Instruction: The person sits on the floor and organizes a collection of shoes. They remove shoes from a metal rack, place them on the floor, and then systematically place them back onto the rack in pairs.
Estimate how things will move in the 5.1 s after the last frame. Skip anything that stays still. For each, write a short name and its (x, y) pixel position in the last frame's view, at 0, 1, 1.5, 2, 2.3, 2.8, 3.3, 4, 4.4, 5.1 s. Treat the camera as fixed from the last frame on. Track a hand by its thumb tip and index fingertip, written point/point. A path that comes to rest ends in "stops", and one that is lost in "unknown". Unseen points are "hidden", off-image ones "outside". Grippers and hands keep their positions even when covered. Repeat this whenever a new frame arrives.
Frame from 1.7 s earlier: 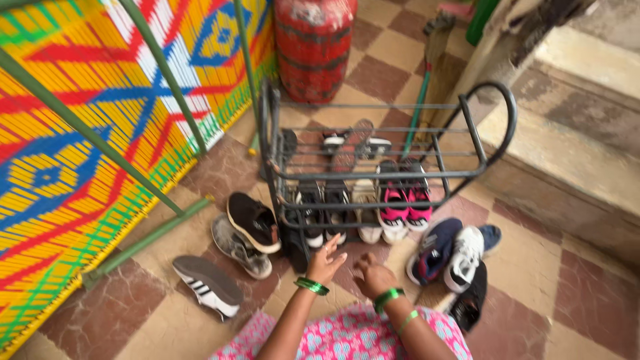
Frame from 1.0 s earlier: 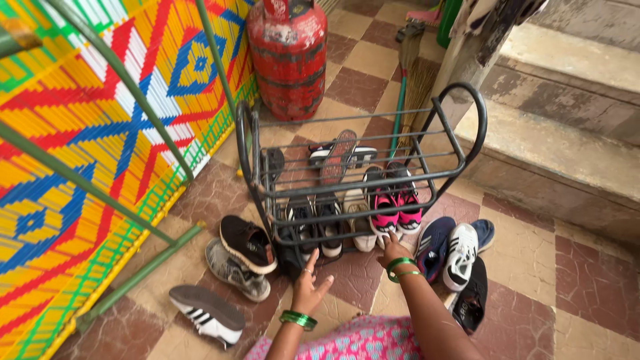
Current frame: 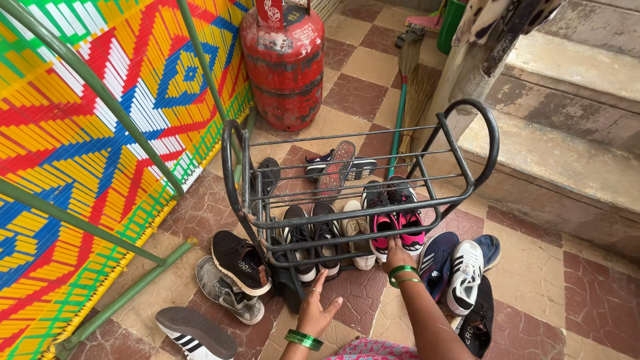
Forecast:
pink and black sneaker: (379, 220) (347, 271) (356, 290) (490, 296) (506, 324) outside stops
pink and black sneaker: (407, 215) (407, 215) (407, 215) (407, 215) (407, 215) (407, 215) (407, 215) (407, 215) (407, 213) (410, 259)
left hand: (340, 299)/(324, 269) (342, 308)/(321, 273) (358, 322)/(340, 280) (385, 313)/(380, 285) (409, 320)/(404, 291) (417, 322)/(412, 295) (379, 297)/(372, 271) (351, 293)/(342, 272) (353, 294)/(345, 272) (369, 300)/(362, 275)
right hand: (383, 265)/(390, 233) (339, 291)/(349, 276) (355, 302)/(367, 280) (478, 311)/(493, 299) (499, 328)/(516, 320) (474, 331)/(477, 325) (399, 284)/(402, 273) (403, 259)/(403, 229) (409, 263)/(409, 238) (402, 280)/(412, 270)

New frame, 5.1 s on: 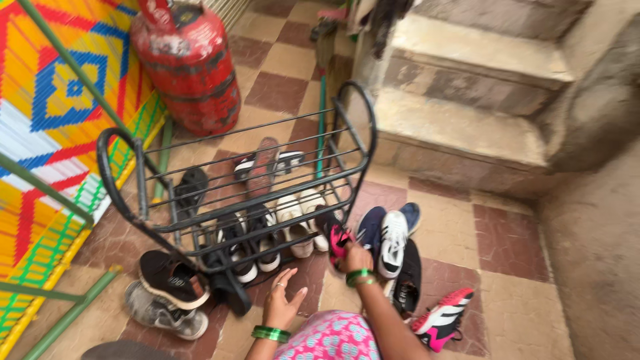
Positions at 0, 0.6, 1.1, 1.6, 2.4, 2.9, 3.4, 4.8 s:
pink and black sneaker: (338, 240) (385, 290) (420, 304) (433, 292) (431, 291) (437, 277) stops
left hand: (305, 286)/(295, 265) (366, 306)/(354, 274) (415, 327)/(402, 283) (411, 322)/(405, 280) (402, 322)/(400, 282) (424, 317)/(422, 284) (323, 305)/(312, 277) (263, 298)/(244, 280)
right hand: (338, 261)/(346, 250) (390, 307)/(402, 300) (436, 305)/(451, 297) (451, 297)/(463, 308) (430, 311)/(433, 308) (415, 294)/(414, 291) (349, 273)/(347, 269) (256, 329)/(254, 302)

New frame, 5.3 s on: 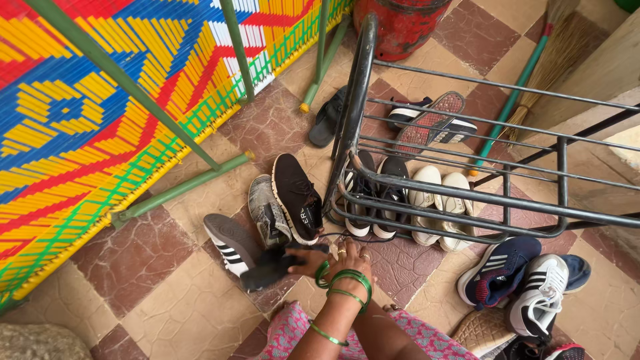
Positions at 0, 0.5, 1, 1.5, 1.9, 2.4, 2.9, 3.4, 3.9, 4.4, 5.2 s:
black sandal: (270, 270) (283, 300) stops
black sneaker with white sole and stripes: (359, 193) (359, 193) (360, 193) (359, 224) (350, 252) (295, 266) (252, 198) (264, 209) stops
black sneaker with white sole and stripes: (390, 197) (390, 197) (390, 197) (390, 197) (390, 197) (390, 197) (390, 197) (390, 197) (390, 197) (387, 213) (426, 270)
left hand: (376, 281)/(362, 245) (368, 283)/(358, 244) (343, 263)/(351, 234) (346, 264)/(340, 223) (341, 265)/(332, 226) (296, 227)/(271, 196) (299, 227)/(276, 197) (345, 256)/(330, 220) (354, 267)/(345, 229) (353, 267)/(345, 232) (371, 270)/(368, 233)
right hand: (297, 276)/(295, 248) (349, 239)/(350, 221) (357, 252)/(360, 237) (355, 263)/(365, 241) (339, 273)/(344, 254) (292, 262)/(297, 238) (293, 249)/(304, 220) (393, 263)/(386, 240) (381, 252)/(383, 229) (381, 265)/(379, 257) (446, 290)/(442, 284)

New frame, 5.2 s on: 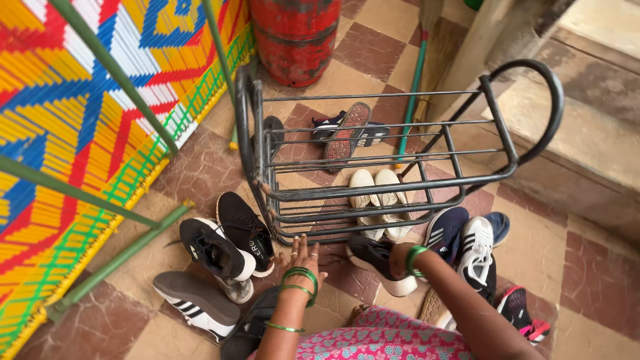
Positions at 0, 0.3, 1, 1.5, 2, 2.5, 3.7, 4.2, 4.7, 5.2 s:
black sneaker with white sole and stripes: (379, 264) (425, 271) (431, 238) stops
cream white shoe: (366, 204) (366, 204) (366, 204) (366, 204) (366, 204) (364, 206) (314, 273) (249, 269) (193, 279) (175, 271)
left hand: (325, 276)/(315, 243) (329, 276)/(325, 240) (318, 264)/(316, 227) (320, 246)/(323, 211) (323, 246)/(321, 205) (323, 251)/(319, 205) (310, 292)/(306, 250) (225, 250)/(228, 251) (160, 271)/(166, 277) (228, 291)/(225, 278)
right hand: (400, 277)/(395, 273) (436, 276)/(432, 269) (424, 282)/(429, 270) (403, 256)/(400, 250) (378, 261)/(368, 237) (369, 261)/(369, 228) (325, 277)/(321, 264) (324, 282)/(318, 262) (322, 282)/(318, 267) (329, 288)/(325, 273)

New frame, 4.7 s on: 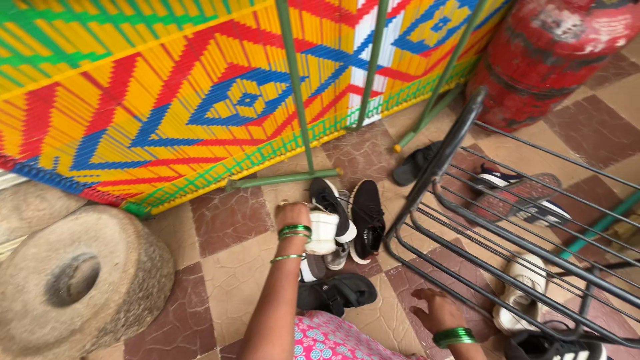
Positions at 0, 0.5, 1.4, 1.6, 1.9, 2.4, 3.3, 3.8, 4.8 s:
cream white shoe: (316, 230) (304, 216) (300, 222) stops
cream white shoe: (521, 292) (521, 292) (521, 292) (521, 292) (521, 292) (509, 296) (419, 294) outside outside
left hand: (302, 208)/(302, 215) (328, 257)/(330, 247) (388, 296)/(409, 270) (383, 292)/(404, 264) (383, 288)/(405, 262) (379, 286)/(400, 261) (393, 298)/(414, 266) (392, 318)/(411, 283) (402, 327)/(423, 292)
right hand: (412, 309)/(414, 294) (413, 320)/(416, 304) (436, 324)/(451, 315) (457, 318)/(480, 312) (476, 318)/(506, 314) (464, 316)/(490, 302) (423, 313)/(431, 314) outside outside

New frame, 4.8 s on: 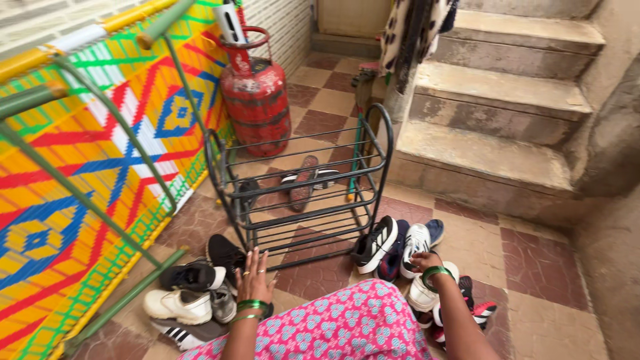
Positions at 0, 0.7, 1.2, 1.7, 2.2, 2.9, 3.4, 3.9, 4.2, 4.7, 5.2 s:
black metal shoe rack: (300, 195) (300, 195) (300, 195) (320, 184) (309, 189) (228, 215) (235, 188) stops
grey shoe with red-patterned sole: (303, 182) (303, 182) (303, 182) (303, 182) (303, 182) (303, 182) (303, 182) (303, 182) (303, 182) (303, 182) (318, 180)
left hand: (274, 282)/(265, 250) (232, 264)/(212, 233) (239, 199)/(208, 194) (230, 196)/(222, 198) (213, 198)/(207, 194) (121, 235)/(113, 233) (246, 201)/(216, 185) (282, 160)/(283, 144) (269, 149)/(273, 133) (275, 155)/(276, 137) (274, 161)/(273, 144)
right hand: (405, 255)/(405, 252) (374, 210)/(385, 197) (378, 194)/(406, 182) (371, 190)/(391, 172) (359, 202)/(386, 180) (306, 219)/(323, 192) (326, 231)/(333, 211) (337, 205)/(343, 191) (334, 194)/(339, 175) (318, 172)/(334, 156) (326, 178)/(340, 174)

